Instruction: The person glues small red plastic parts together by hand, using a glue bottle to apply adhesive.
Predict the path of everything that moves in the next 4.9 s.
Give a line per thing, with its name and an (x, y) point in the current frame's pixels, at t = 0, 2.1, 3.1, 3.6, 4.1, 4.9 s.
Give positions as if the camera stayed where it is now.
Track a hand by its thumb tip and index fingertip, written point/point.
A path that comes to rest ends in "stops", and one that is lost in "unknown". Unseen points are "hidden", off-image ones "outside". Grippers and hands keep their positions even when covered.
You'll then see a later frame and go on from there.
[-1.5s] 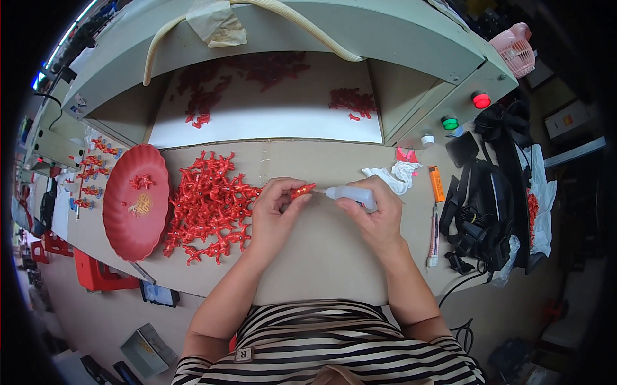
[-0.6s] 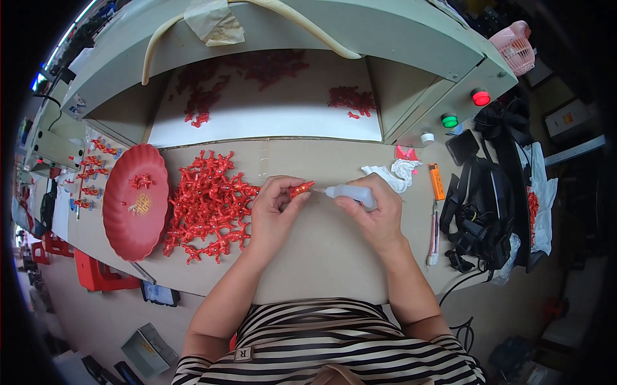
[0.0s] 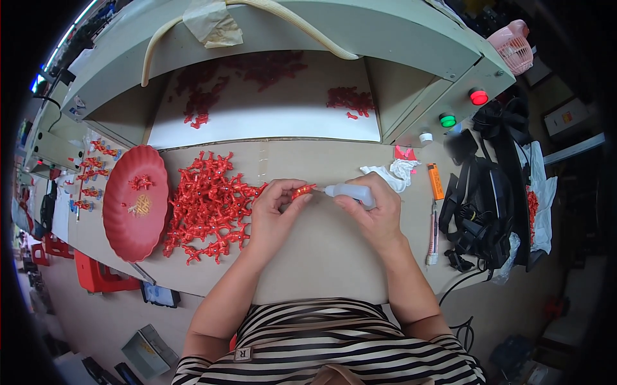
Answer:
small translucent glue bottle: (351, 193) (362, 195) (358, 198) (355, 199) (382, 188) (386, 210)
small red plastic figure: (302, 191) (314, 200) (313, 201) (312, 201) (303, 196) (311, 192)
twisted white tissue: (383, 175) (383, 175) (383, 175) (383, 175) (383, 175) (349, 187)
left hand: (307, 199)/(302, 186) (311, 207)/(313, 191) (308, 207)/(313, 193) (308, 205)/(312, 193) (299, 204)/(301, 188) (310, 203)/(309, 189)
right hand: (340, 198)/(352, 188) (336, 193)/(335, 187) (332, 199)/(333, 194) (330, 202)/(329, 194) (360, 186)/(360, 171) (369, 207)/(369, 196)

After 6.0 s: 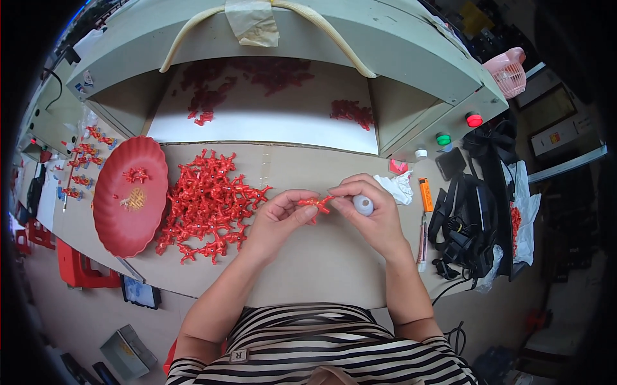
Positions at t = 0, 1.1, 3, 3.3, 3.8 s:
small translucent glue bottle: (362, 204) (350, 212) (348, 212) hidden hidden
right hand: (340, 206)/(337, 195) (329, 210)/(327, 202) (327, 210)/(327, 202) unknown

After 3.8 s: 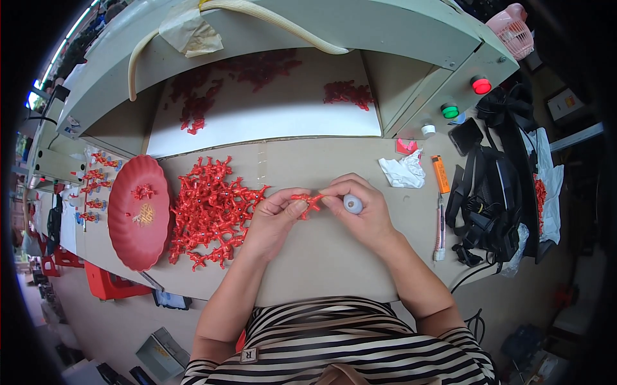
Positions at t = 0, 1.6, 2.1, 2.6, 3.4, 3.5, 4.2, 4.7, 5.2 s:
small translucent glue bottle: hidden hidden hidden (353, 203) (385, 199) (357, 212) (387, 189) (352, 195) (357, 193)
small red plastic figure: (309, 200) (309, 201) (309, 200) (309, 200) (307, 189) (305, 190) (311, 192) (305, 189) (310, 192)
twisted white tissue: (394, 171) (394, 171) (394, 171) (394, 171) (357, 177) (320, 191) (356, 178) (372, 173) (372, 173)

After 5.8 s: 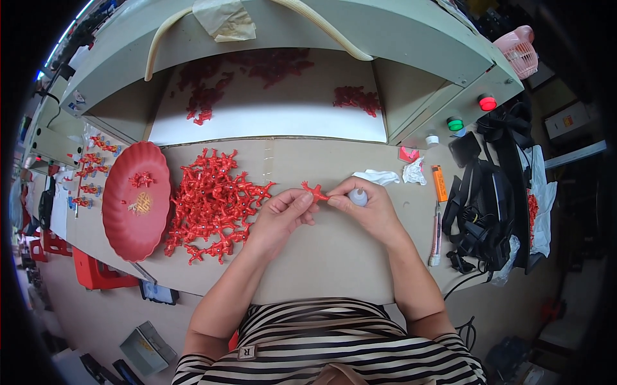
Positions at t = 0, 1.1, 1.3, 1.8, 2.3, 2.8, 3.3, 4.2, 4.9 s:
small translucent glue bottle: (358, 196) (357, 196) (357, 196) (385, 192) (367, 210) (382, 198) (406, 184) (402, 174) (400, 165)
small red plastic figure: (314, 193) (313, 190) (313, 190) (307, 188) (319, 204) (287, 190) hidden hidden hidden
twisted white tissue: (378, 177) (378, 177) (378, 177) (368, 180) (322, 188) (351, 184) (383, 186) (383, 177) (383, 177)

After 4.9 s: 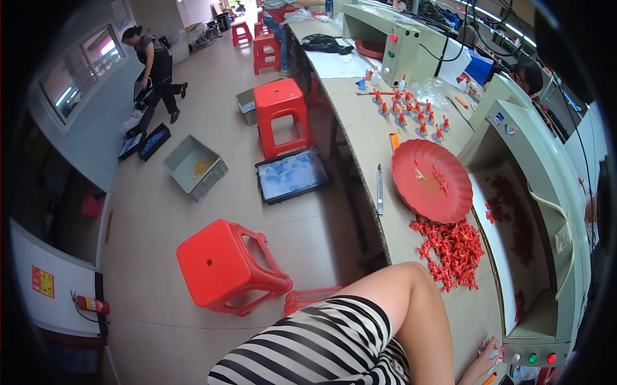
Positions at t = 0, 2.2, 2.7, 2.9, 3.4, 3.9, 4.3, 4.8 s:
small translucent glue bottle: (494, 353) (489, 360) (491, 361) (492, 356) (495, 353) (496, 347) (487, 324) (489, 321)
right hand: (495, 342)/(490, 343) (490, 348)/(488, 349) (490, 349)/(485, 351) (491, 345)/(485, 348) (494, 341)/(490, 343) (498, 334)/(492, 336) (501, 314)/(495, 311) (505, 315)/(498, 310)

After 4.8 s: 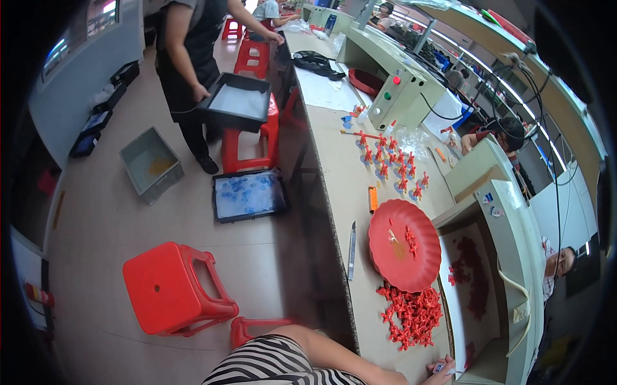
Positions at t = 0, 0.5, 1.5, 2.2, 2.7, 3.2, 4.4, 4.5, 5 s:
right hand: (456, 362)/(448, 356) (458, 360)/(451, 355) (448, 363)/(442, 360) (449, 365)/(444, 362) (451, 362)/(445, 357) (446, 364)/(440, 361) (425, 365)/(435, 361) stops

